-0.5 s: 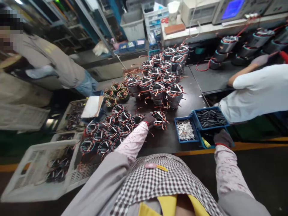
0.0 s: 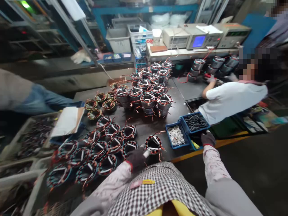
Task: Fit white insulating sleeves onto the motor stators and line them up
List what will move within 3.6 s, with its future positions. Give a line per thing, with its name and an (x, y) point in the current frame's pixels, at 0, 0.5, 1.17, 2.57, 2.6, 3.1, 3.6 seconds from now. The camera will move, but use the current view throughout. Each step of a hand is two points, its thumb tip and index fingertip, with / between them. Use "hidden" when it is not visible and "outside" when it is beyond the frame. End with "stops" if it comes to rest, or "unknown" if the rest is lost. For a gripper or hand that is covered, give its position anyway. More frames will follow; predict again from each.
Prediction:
left hand: (149, 149)/(147, 148) (134, 139)/(132, 128) (155, 144)/(153, 144) (154, 145)/(152, 141) (154, 145)/(152, 141) (151, 145)/(150, 139) (151, 149)/(152, 139)
right hand: (203, 134)/(204, 131) (188, 138)/(189, 138) (171, 153)/(171, 150) (169, 153)/(168, 152) (168, 153)/(167, 152) (162, 151)/(160, 149) (159, 139)/(159, 139)

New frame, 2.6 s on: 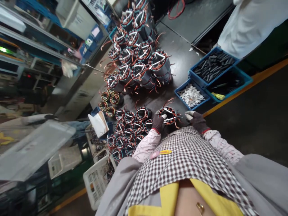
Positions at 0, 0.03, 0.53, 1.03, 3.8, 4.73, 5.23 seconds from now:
motor stator with red leads and white sleeves: (167, 116) (167, 116) (169, 115) (169, 114) (164, 117) (159, 121) (168, 115)
left hand: (168, 115)/(165, 112) (167, 115)/(165, 111) (166, 116)/(163, 111) (166, 119)/(163, 110) (166, 122)/(167, 118) (159, 124)/(162, 128) (174, 126)/(172, 116)
right hand: (186, 116)/(185, 115) (185, 116)/(184, 115) (179, 116)/(177, 115) (170, 108)/(170, 107) (156, 112)/(158, 110) (156, 130)/(159, 125) (197, 97)/(193, 94)

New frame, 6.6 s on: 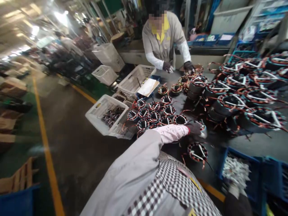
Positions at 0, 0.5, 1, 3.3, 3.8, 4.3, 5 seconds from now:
motor stator with red leads and white sleeves: (198, 135) (195, 127) stops
motor stator with red leads and white sleeves: (197, 154) (198, 152) (198, 155) (197, 155) (194, 153) (190, 152) (191, 150)

